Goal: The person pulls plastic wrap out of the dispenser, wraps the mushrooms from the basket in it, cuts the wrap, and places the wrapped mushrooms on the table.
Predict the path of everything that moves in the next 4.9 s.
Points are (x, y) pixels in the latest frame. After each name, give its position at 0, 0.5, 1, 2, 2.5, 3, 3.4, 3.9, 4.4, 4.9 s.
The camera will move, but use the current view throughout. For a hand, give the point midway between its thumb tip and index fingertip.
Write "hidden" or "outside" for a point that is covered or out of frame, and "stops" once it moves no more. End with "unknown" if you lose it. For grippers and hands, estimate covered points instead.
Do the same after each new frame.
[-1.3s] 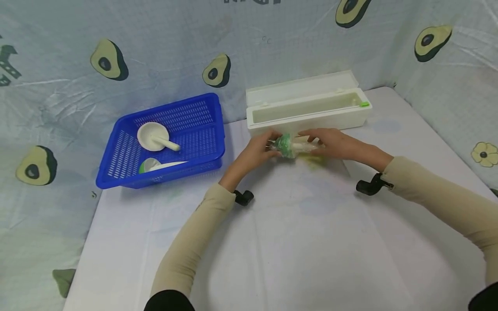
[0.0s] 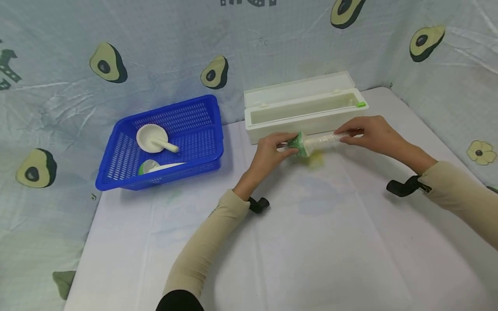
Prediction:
green-capped mushroom with thick stem: (315, 143) (342, 131) (350, 122) (357, 116) (384, 96) (400, 96) (389, 112) (392, 114) (372, 107) (372, 107)
left hand: (295, 143) (325, 135) (328, 129) (338, 111) (365, 94) (383, 95) (375, 102) (380, 104) (326, 109) (259, 121)
right hand: (335, 139) (362, 128) (361, 121) (375, 116) (412, 107) (416, 119) (397, 126) (396, 126) (387, 115) (335, 107)

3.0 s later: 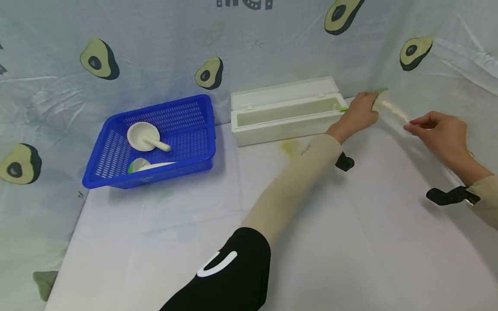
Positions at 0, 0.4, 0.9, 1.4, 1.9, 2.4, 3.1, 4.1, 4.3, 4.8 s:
green-capped mushroom with thick stem: (388, 106) (378, 121) (380, 123) (360, 118) stops
sheet of clear plastic wrap: hidden hidden hidden hidden hidden (290, 120) (287, 113) (289, 109) (289, 105) hidden
left hand: (374, 102) (366, 108) (370, 110) (319, 113) (253, 123) (252, 127) (247, 117) (246, 114) (243, 109) unknown
right hand: (404, 126) (386, 132) (386, 132) (377, 121) (327, 111) (319, 116) (318, 107) (323, 96) (327, 89) unknown

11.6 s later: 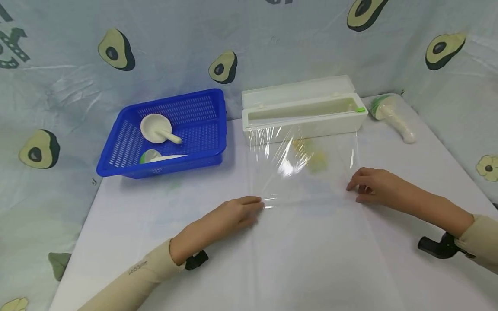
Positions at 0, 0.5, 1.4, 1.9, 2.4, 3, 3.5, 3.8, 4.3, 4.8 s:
green-capped mushroom with slender stem: (160, 158) (160, 158) (160, 158) (160, 158) (161, 157) (152, 138) (149, 128) (150, 127) (158, 122) (196, 127)
left hand: (257, 214) (254, 222) (161, 149) (148, 153) (150, 154) (138, 141) (135, 123) (136, 123) (142, 123) (178, 127)
right hand: (350, 195) (352, 199) (355, 202) (356, 203) (355, 201) (358, 195) (357, 193) (358, 197) stops

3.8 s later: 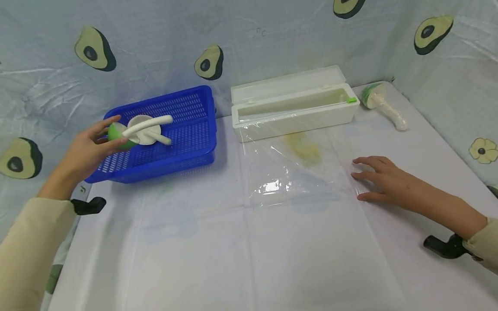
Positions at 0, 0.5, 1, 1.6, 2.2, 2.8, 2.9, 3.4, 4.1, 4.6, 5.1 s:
green-capped mushroom with slender stem: (135, 130) (143, 124) (182, 127) (228, 145) (286, 152) (292, 160) (292, 160) (298, 155) stops
sheet of clear plastic wrap: (300, 162) (300, 161) (300, 161) (300, 161) (300, 163) (302, 166) (302, 166) (302, 164) (301, 163) (300, 161) (302, 146)
left hand: (121, 126) (127, 126) (164, 128) (211, 148) (269, 154) (279, 158) (280, 157) (286, 152) (267, 195) (253, 196) (257, 166)
right hand: (353, 188) (353, 188) (354, 188) (354, 188) (354, 189) (354, 190) (354, 190) (354, 190) (352, 189) (348, 185) (344, 150)

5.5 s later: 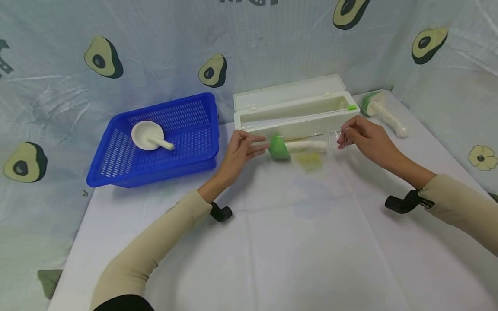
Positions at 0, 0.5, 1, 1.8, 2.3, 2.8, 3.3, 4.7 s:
left hand: (249, 138) (248, 138) (255, 151) (261, 149) (269, 141) (270, 137) (273, 141) (286, 150)
right hand: (339, 131) (335, 129) (332, 144) (328, 144) (337, 136) (329, 130) (331, 138) (325, 147)

